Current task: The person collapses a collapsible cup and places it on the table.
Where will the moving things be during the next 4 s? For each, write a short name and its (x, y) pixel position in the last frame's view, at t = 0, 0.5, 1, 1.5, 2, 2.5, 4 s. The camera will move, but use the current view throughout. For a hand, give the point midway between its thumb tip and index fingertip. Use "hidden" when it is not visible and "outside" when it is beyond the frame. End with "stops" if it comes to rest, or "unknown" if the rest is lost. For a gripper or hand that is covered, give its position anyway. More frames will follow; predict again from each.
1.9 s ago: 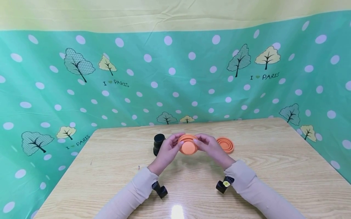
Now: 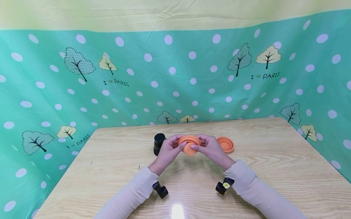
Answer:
right hand: (188, 144) (189, 142) (192, 138) (193, 137) (192, 140) (188, 145) (193, 140)

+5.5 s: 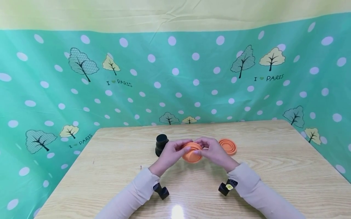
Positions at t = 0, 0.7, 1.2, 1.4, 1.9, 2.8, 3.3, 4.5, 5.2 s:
orange collapsible cup: (192, 153) (192, 146) (191, 148) (192, 147) (192, 146) (193, 147) (191, 146) stops
right hand: (190, 149) (194, 143) (193, 144) (193, 143) (194, 143) (193, 145) (195, 141) (193, 141) (192, 144)

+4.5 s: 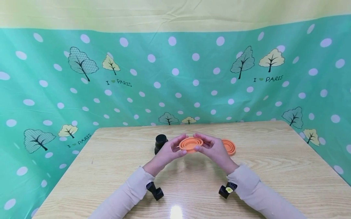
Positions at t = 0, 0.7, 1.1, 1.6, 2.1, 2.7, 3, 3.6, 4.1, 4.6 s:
orange collapsible cup: (191, 144) (189, 145) (189, 148) (192, 146) (194, 147) stops
black collapsible cup: (161, 144) (161, 144) (161, 144) (161, 144) (161, 144) (161, 144) (164, 146) (163, 146) (166, 144) (173, 146)
left hand: (185, 143) (187, 146) (187, 147) (171, 139) (161, 135) (160, 135) (161, 137) (163, 139) (165, 137) (173, 139)
right hand: (193, 141) (191, 145) (190, 147) (192, 144) (193, 145) (194, 148) (195, 148) (194, 148) (196, 146) (191, 144)

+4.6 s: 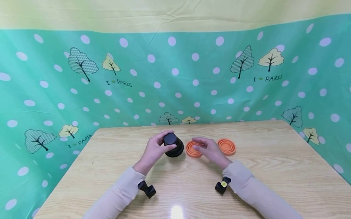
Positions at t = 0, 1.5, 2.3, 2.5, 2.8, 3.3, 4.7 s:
black collapsible cup: (173, 145) (182, 145) (181, 159) (181, 162) (181, 164) (184, 160) (188, 148)
left hand: (173, 139) (179, 143) (179, 144) (181, 150) (182, 152) (182, 148) (180, 139)
right hand: (191, 143) (188, 144) (187, 152) (187, 153) (187, 155) (186, 150) (190, 141)

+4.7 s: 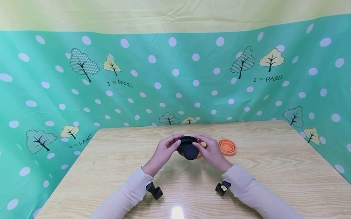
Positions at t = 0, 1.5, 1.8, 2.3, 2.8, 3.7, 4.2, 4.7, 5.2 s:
black collapsible cup: (189, 148) (187, 147) (186, 149) (187, 155) (186, 158) (188, 150) (186, 150) (187, 157) (187, 152)
left hand: (180, 139) (180, 139) (180, 141) (183, 146) (184, 147) (181, 141) (180, 143) (185, 147) (179, 139)
right hand: (190, 142) (191, 141) (189, 143) (184, 148) (186, 151) (190, 143) (188, 144) (186, 151) (188, 148)

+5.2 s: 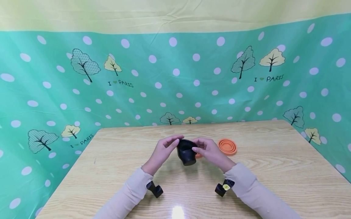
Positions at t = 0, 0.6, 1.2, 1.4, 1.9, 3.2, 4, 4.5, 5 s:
left hand: (180, 139) (180, 143) (185, 148) (186, 149) (182, 143) (183, 144) (183, 143) (182, 143) (186, 146)

